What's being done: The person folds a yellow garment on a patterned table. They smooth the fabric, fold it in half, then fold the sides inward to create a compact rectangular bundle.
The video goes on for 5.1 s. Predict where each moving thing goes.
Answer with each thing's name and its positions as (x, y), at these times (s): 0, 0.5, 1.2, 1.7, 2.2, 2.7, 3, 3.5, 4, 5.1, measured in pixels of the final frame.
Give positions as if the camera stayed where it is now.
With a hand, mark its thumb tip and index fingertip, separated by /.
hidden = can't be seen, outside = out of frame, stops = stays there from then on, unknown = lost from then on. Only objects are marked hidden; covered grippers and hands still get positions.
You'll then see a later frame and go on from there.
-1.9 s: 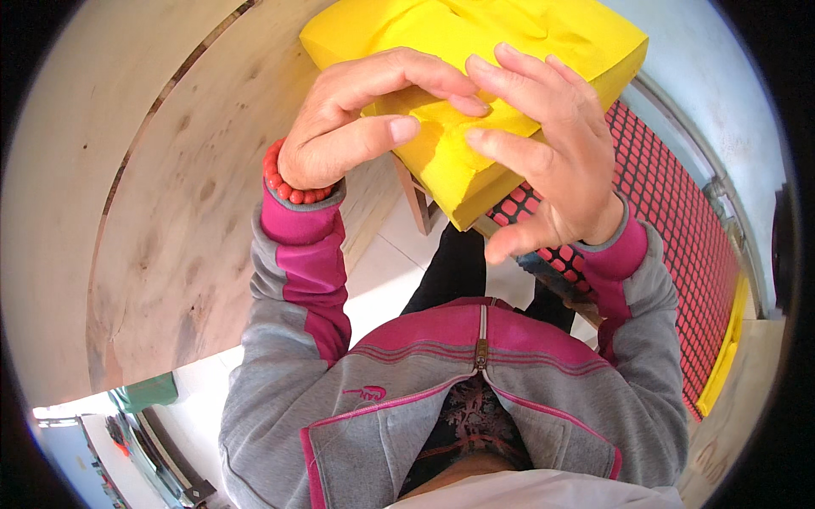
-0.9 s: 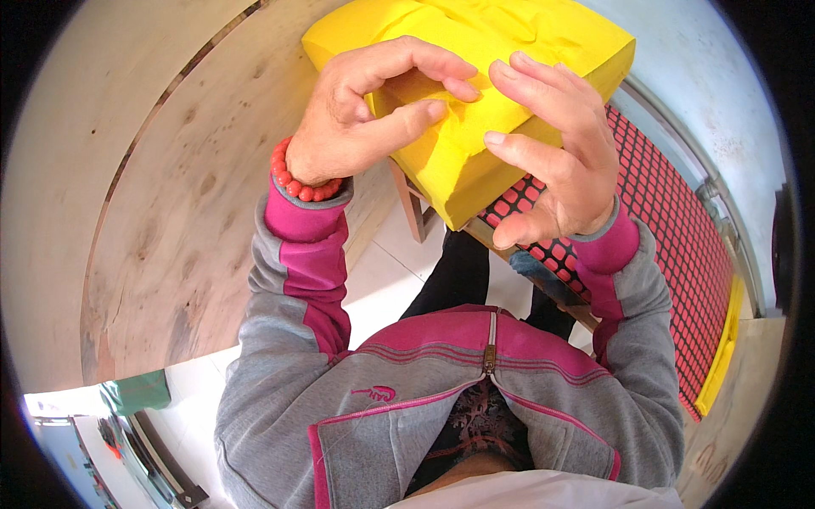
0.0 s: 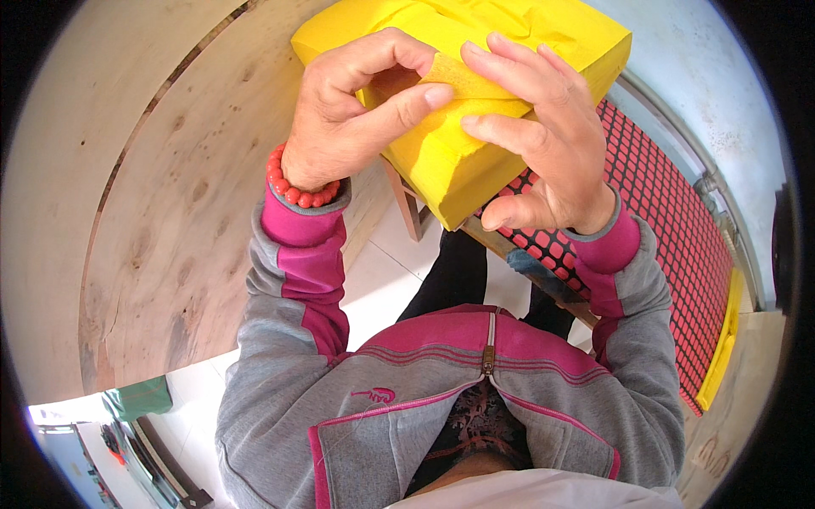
stack of yellow sheets: (463, 74) (461, 73) (467, 76) (467, 74) (466, 75) (467, 75) (467, 76) (466, 113) (450, 114) (485, 75)
left hand: (437, 96)/(429, 85) (398, 109)/(435, 75) (429, 105)/(451, 70) (409, 94)/(440, 68) (412, 101)/(445, 69) (421, 80)/(441, 73) (429, 108)/(444, 78) (389, 69)/(400, 48) (372, 37)/(376, 19) (416, 115)/(445, 108)
right hand: (479, 231)/(474, 115) (474, 211)/(470, 104) (520, 238)/(510, 109) (483, 220)/(471, 108) (497, 212)/(497, 106) (475, 214)/(470, 107) (474, 203)/(470, 101) (563, 213)/(564, 167) (548, 295)/(558, 278) (518, 330)/(523, 317)

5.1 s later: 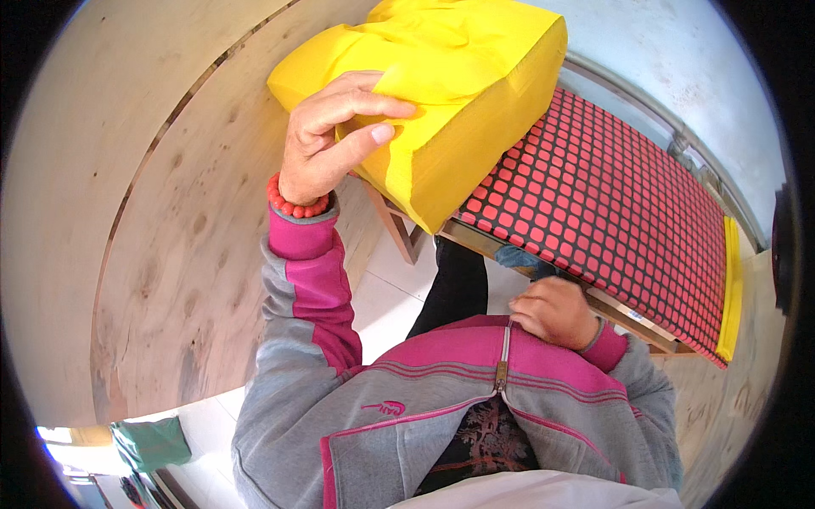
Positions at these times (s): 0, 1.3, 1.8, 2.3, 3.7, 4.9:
left hand: (376, 128)/(398, 117) (358, 136)/(400, 106) (364, 125)/(396, 99) (376, 104)/(389, 95) (352, 125)/(381, 100) (371, 125)/(389, 99)
right hand: (515, 318)/(517, 305) (440, 206)/(421, 115) (446, 203)/(431, 107) (436, 208)/(430, 122) (428, 199)/(429, 114) (430, 202)/(431, 120)

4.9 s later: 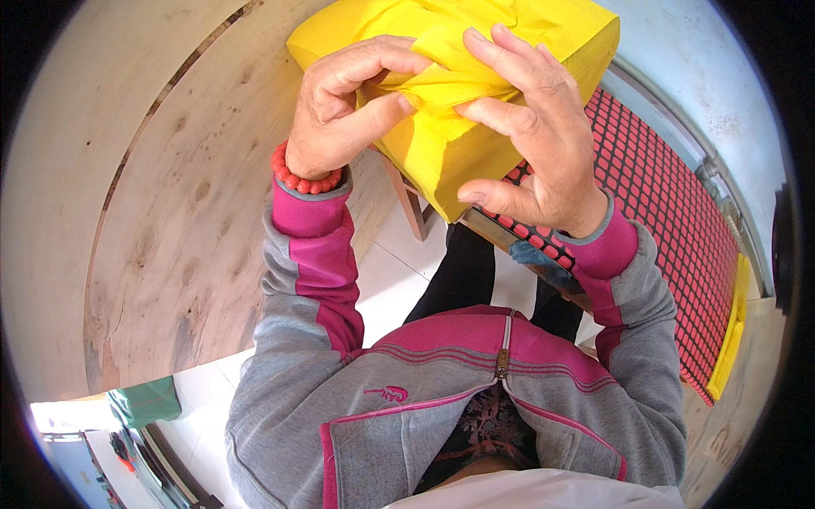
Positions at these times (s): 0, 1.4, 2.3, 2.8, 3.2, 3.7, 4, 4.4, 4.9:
stack of yellow sheets: (455, 69) (443, 122) (471, 71) (457, 65) stops
left hand: (400, 101)/(424, 75) (363, 38)/(355, 14) (412, 79)/(444, 84) (402, 83)/(438, 85) (391, 114)/(439, 92) (421, 85)/(439, 85) (411, 79)/(432, 76) (385, 111)/(436, 82) (394, 111)/(418, 70)
right hand: (460, 199)/(471, 106) (522, 285)/(526, 281) (529, 280)/(536, 264) (519, 261)/(530, 133) (469, 218)/(463, 102) (470, 227)/(479, 116) (462, 220)/(466, 110) (458, 204)/(464, 102) (455, 184)/(461, 82)

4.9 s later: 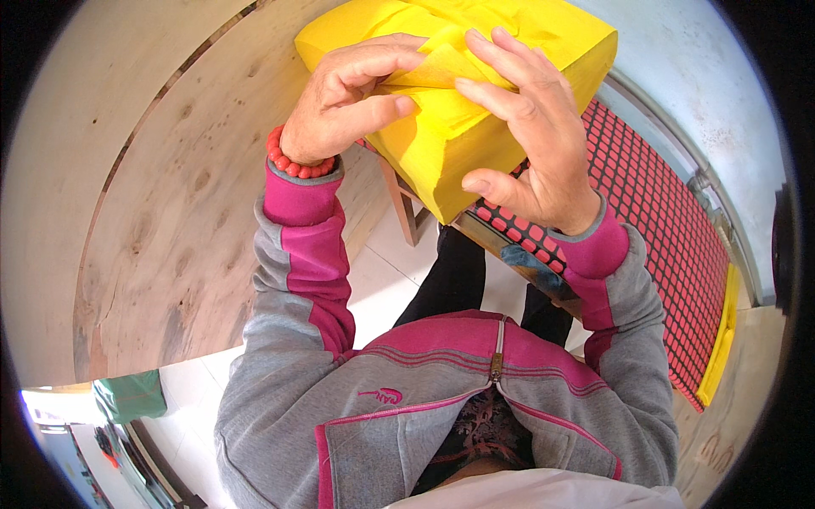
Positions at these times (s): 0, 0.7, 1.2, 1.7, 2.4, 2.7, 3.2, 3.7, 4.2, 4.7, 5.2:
stack of yellow sheets: (456, 67) (461, 68) (460, 72) (460, 72) (463, 72) (465, 72) (472, 82) (451, 132) (475, 118) (467, 75) (461, 67)
left hand: (398, 110)/(423, 72) (431, 95)/(439, 83) (410, 89)/(430, 84) (390, 107)/(427, 77) (413, 94)/(436, 76) (422, 78)/(432, 83) (415, 85)/(429, 83) (391, 55)/(391, 20) (392, 60)/(381, 58) (417, 89)/(452, 94) (396, 99)/(439, 96)
right hand: (454, 181)/(465, 85) (469, 195)/(476, 88) (453, 197)/(461, 103) (457, 193)/(464, 99) (476, 194)/(486, 102) (456, 188)/(471, 104) (479, 140)/(490, 80) (506, 295)/(509, 285) (530, 245)/(542, 229) (507, 317)/(517, 306) (481, 225)/(468, 113)

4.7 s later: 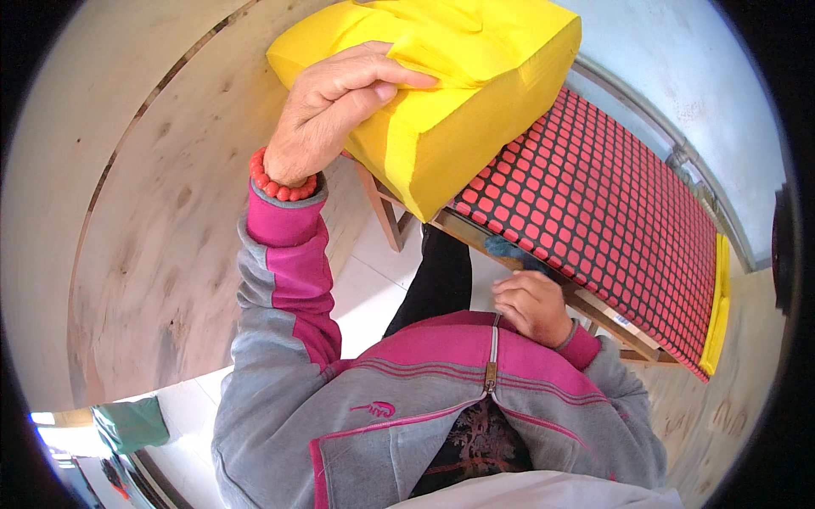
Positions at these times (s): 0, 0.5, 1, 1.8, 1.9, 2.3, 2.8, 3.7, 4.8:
left hand: (384, 89)/(418, 91) (364, 100)/(405, 94) (359, 107)/(404, 91) (400, 84)/(403, 89) (397, 81)/(400, 89) (359, 97)/(388, 78) (370, 111)/(396, 78) (372, 88)/(391, 77) (361, 95)/(389, 77)
right hand: (497, 309)/(505, 297) (455, 212)/(433, 106) (436, 198)/(427, 97) (437, 194)/(438, 101) (432, 189)/(434, 101) (426, 179)/(428, 93) (427, 176)/(426, 92) (428, 177)/(433, 99) (428, 179)/(433, 99)

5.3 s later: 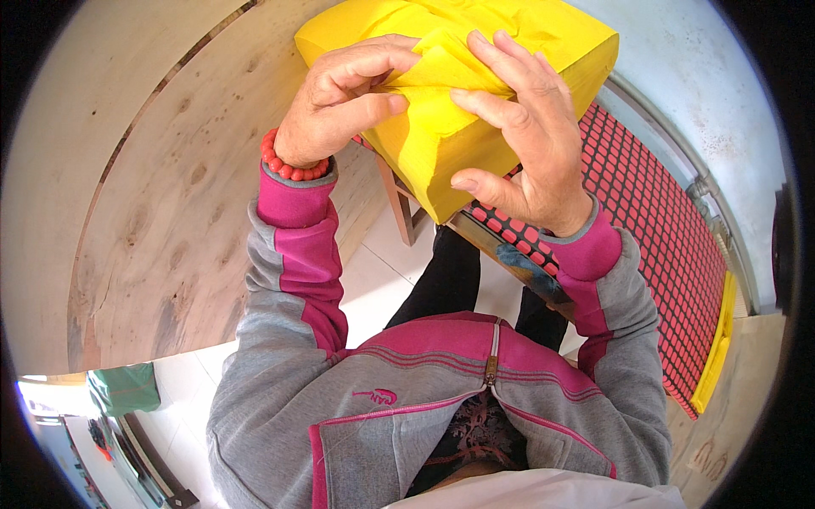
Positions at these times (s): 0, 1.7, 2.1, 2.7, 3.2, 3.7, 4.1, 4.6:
stack of yellow sheets: (457, 69) (463, 71) (449, 140) (452, 131) (464, 83) (455, 70) stops
left hand: (391, 107)/(419, 72) (396, 92)/(437, 83) (364, 73)/(394, 54) (364, 59)/(396, 45) (404, 84)/(449, 83) (398, 100)/(447, 90) (389, 109)/(445, 84) (411, 94)/(442, 82)
right hand: (449, 179)/(461, 93) (456, 162)/(471, 87) (460, 335)/(462, 323) (528, 259)/(536, 245) (508, 313)/(514, 291) (451, 190)/(465, 104) (455, 183)/(464, 93) (458, 179)/(469, 92)

